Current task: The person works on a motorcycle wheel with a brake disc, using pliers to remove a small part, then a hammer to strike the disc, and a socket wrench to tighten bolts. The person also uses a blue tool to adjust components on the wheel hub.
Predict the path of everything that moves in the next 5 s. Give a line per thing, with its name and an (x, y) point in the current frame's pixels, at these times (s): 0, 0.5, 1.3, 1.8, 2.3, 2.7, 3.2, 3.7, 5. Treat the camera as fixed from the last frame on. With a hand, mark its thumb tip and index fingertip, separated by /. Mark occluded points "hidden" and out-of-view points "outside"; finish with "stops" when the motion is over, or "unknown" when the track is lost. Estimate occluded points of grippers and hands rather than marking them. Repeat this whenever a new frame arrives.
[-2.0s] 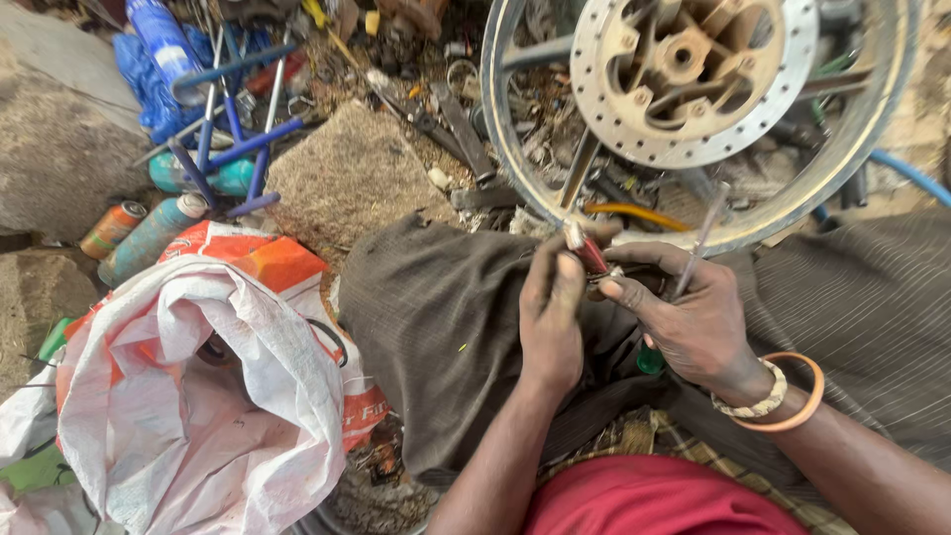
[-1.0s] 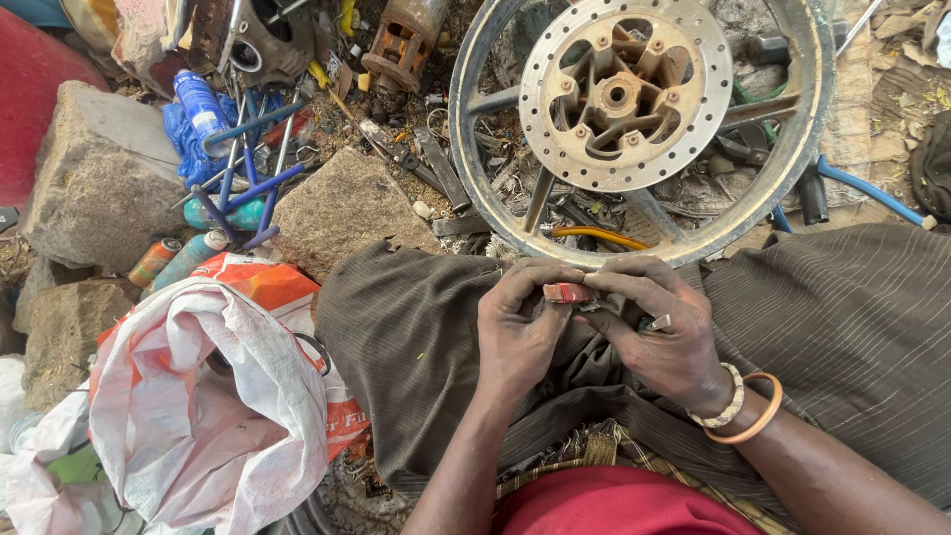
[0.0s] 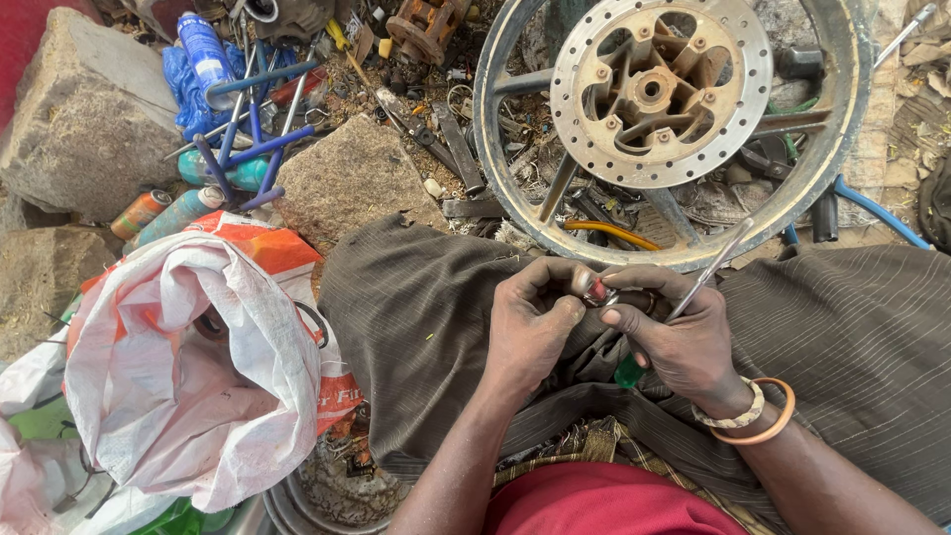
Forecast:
small red copper coil: (594, 290) (558, 254) (571, 270) (567, 285) (555, 278) (557, 293) (540, 292) (546, 290) (559, 275)
green-handled screwdriver: (676, 312) (661, 280) (738, 282) (718, 285) (717, 288) (721, 300) (670, 300) (613, 355) (650, 306)
left hand: (579, 302)/(592, 278) (564, 279)/(575, 240) (566, 310)/(580, 260) (555, 319)/(581, 276) (544, 315)/(569, 271) (540, 323)/(574, 290) (525, 332)/(560, 285) (543, 333)/(558, 281) (556, 313)/(559, 277)
right hand: (610, 314)/(607, 279) (646, 293)/(629, 268) (680, 313)/(618, 269) (684, 313)/(609, 276) (674, 316)/(598, 276) (666, 329)/(587, 281) (626, 310)/(603, 280) (566, 342)/(537, 305) (597, 282)/(591, 260)

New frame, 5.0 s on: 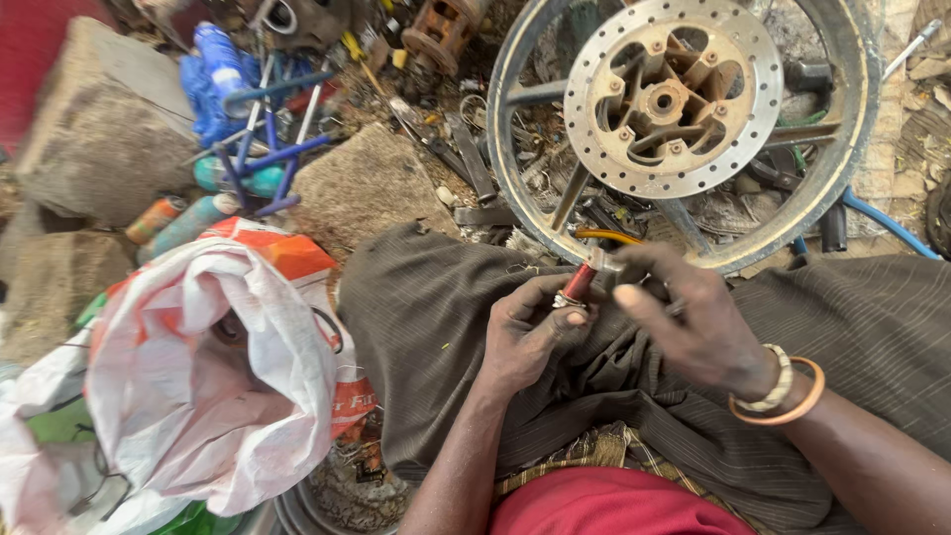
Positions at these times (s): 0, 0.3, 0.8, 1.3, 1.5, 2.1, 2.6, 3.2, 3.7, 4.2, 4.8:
small red copper coil: (580, 281) (593, 266) (626, 264) (628, 309) (682, 279) (839, 206) (758, 252) (710, 300) (670, 339) hidden hidden
green-handled screwdriver: (672, 312) (670, 313) (688, 322) (711, 355) (743, 326) (883, 230) outside stops
left hand: (578, 319)/(579, 282) (595, 289)/(576, 246) (608, 277)/(620, 228) (618, 275)/(629, 265) (653, 307)/(650, 303) (777, 149)/(787, 139) (677, 136)/(689, 127) unknown
right hand: (621, 288)/(614, 266) (622, 263)/(614, 253) (632, 274)/(610, 257) (647, 299)/(621, 312) (680, 250)/(668, 289) outside (881, 237)/(836, 188) (590, 339)/(566, 323) (735, 240)/(725, 211) (639, 295)/(630, 256) (622, 286)/(626, 266)

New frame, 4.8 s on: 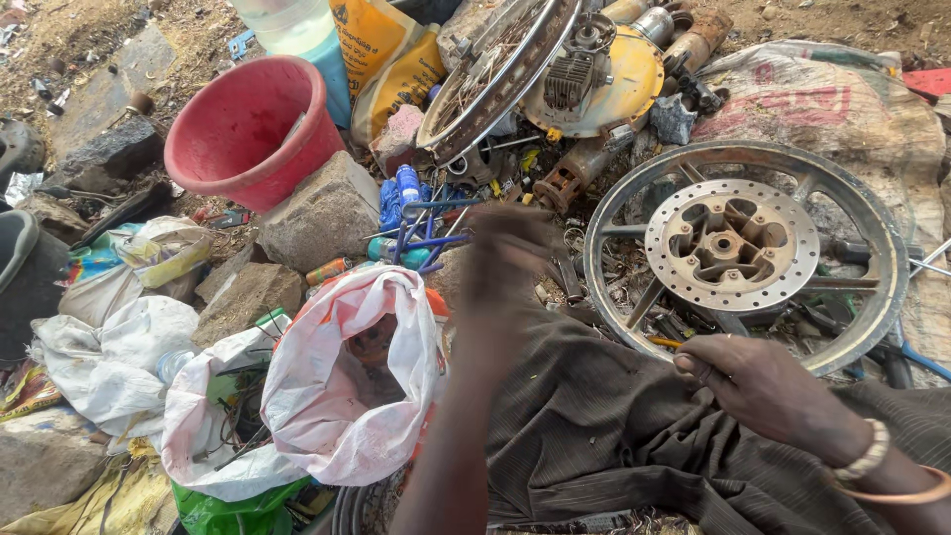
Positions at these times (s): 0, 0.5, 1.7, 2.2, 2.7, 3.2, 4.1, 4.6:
small red copper coil: hidden hidden hidden hidden (738, 301) (763, 289) hidden hidden
left hand: (560, 226)/(570, 203) (547, 180)/(566, 190) (755, 296)/(709, 267) (657, 192)/(669, 196) (530, 174)/(548, 199) (613, 264)/(603, 261) (639, 322)/(631, 333) (713, 328)/(699, 306)
right hand: (681, 372)/(685, 361) (731, 298)/(731, 316) (729, 312)/(713, 300) (687, 318)/(676, 318) (722, 317)/(723, 293) (759, 303)/(750, 280) (697, 331)/(698, 330) (739, 291)/(654, 303)

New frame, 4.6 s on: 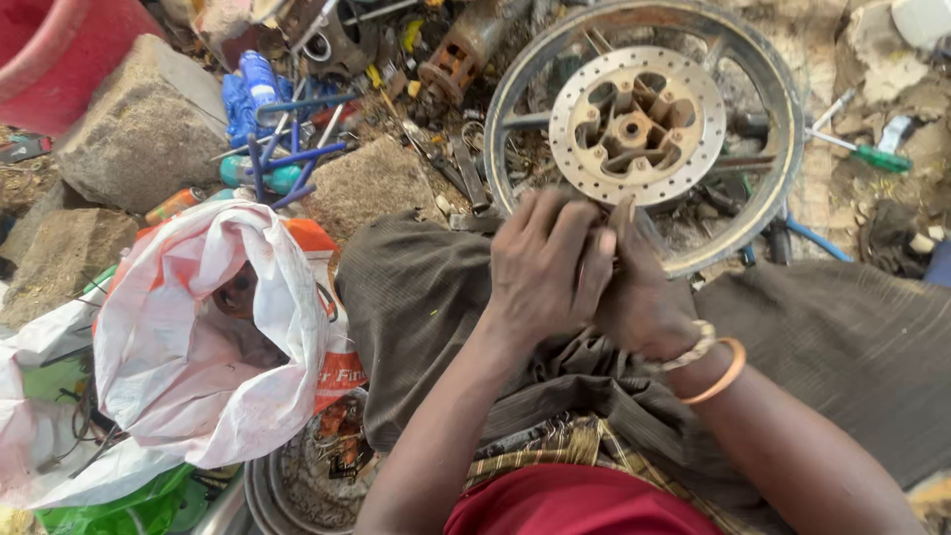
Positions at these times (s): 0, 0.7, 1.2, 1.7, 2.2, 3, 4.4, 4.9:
left hand: (612, 233)/(597, 208) (686, 345)/(662, 232) (407, 299)/(402, 305) (353, 448)/(340, 431) (356, 463)/(346, 423) (372, 440)/(360, 421) unknown
right hand: (640, 186)/(551, 208) (628, 231)/(615, 219) (595, 322)/(574, 298) (610, 255)/(606, 248) (599, 256)/(602, 245) (594, 236)/(600, 239) (866, 192)/(876, 191) unknown

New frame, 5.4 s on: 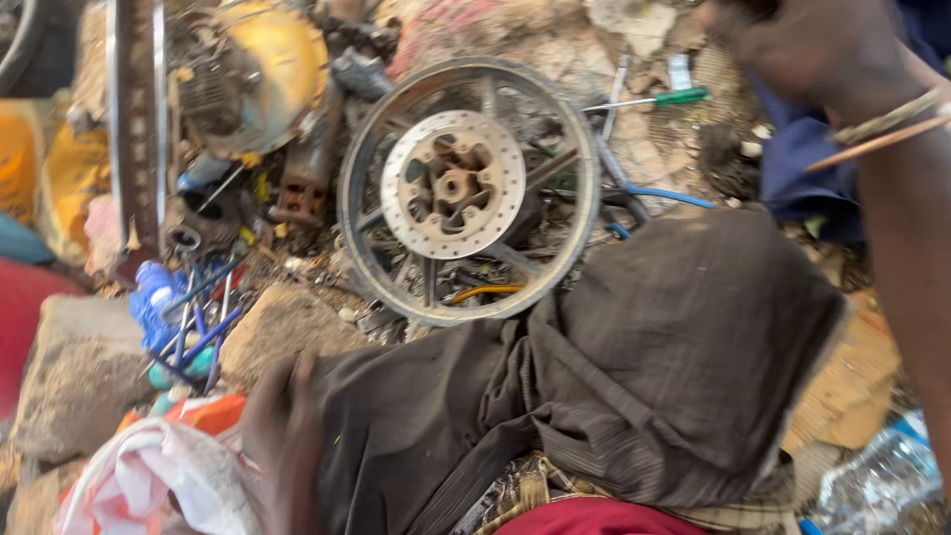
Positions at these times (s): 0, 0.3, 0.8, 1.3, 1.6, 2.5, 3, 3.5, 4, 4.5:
motorcycle wheel with brake disc: (453, 186) (454, 186) (471, 201) (476, 203) (476, 201) (478, 196) (486, 193) (490, 193) stops
heavy steel hammer: (609, 163) (609, 163) (609, 163) (616, 176) (620, 183) outside (475, 125) (477, 145) (455, 126) (433, 92)
left hand: (304, 348)/(302, 339) (378, 254)/(377, 258) (380, 257)/(362, 266) (380, 265)/(373, 272) (379, 267)/(372, 273) (382, 250)/(362, 256) (390, 249)/(373, 254) (393, 250)/(377, 253) (395, 251)/(384, 257) (397, 251)/(388, 254)
right hand: (664, 34)/(676, 11) (545, 102)/(558, 74) (614, 122)/(642, 132) (684, 233)/(699, 219) (636, 184)/(650, 174) (640, 50)/(654, 41) (556, 168)/(570, 145) (568, 175)/(574, 162) (555, 149)/(569, 137) (538, 127)/(553, 110)

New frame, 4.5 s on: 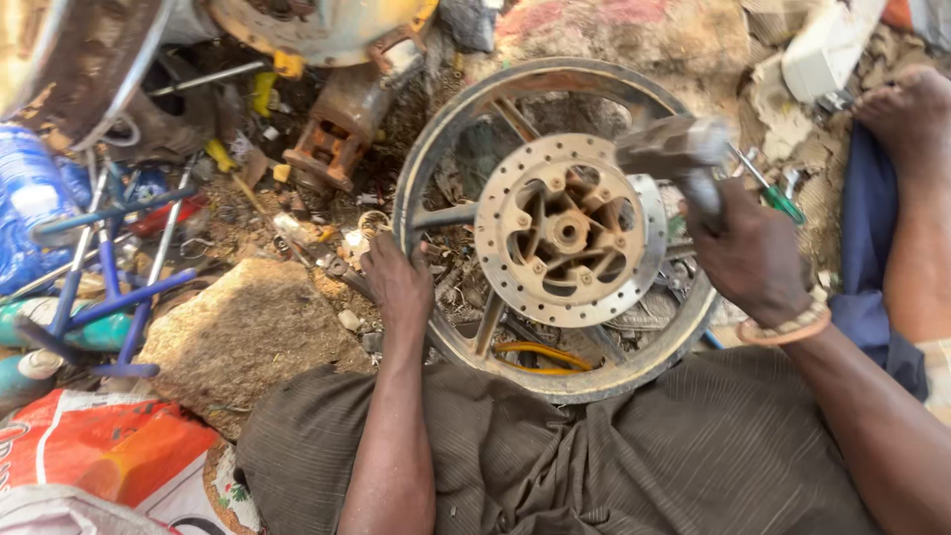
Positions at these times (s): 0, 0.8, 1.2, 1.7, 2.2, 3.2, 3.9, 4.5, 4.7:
heavy steel hammer: (691, 171) (675, 184) (682, 169) (603, 183) (564, 233) (644, 235) (591, 266) (711, 299) (631, 297)
left hand: (416, 246)/(401, 244) (424, 243)/(407, 239) (420, 245)/(404, 226) (418, 246)/(402, 221) (418, 247)/(404, 223) (421, 249)/(405, 224) (419, 245)/(406, 225) (412, 239)/(396, 218) (414, 244)/(390, 220)
right hand: (685, 209)/(711, 201) (670, 221)/(672, 243) (664, 210)/(687, 189) (629, 207)/(657, 210) (591, 262)/(613, 255) (643, 263)/(662, 248) (618, 297)/(644, 294) (699, 308)/(702, 299) (660, 321)/(676, 306)

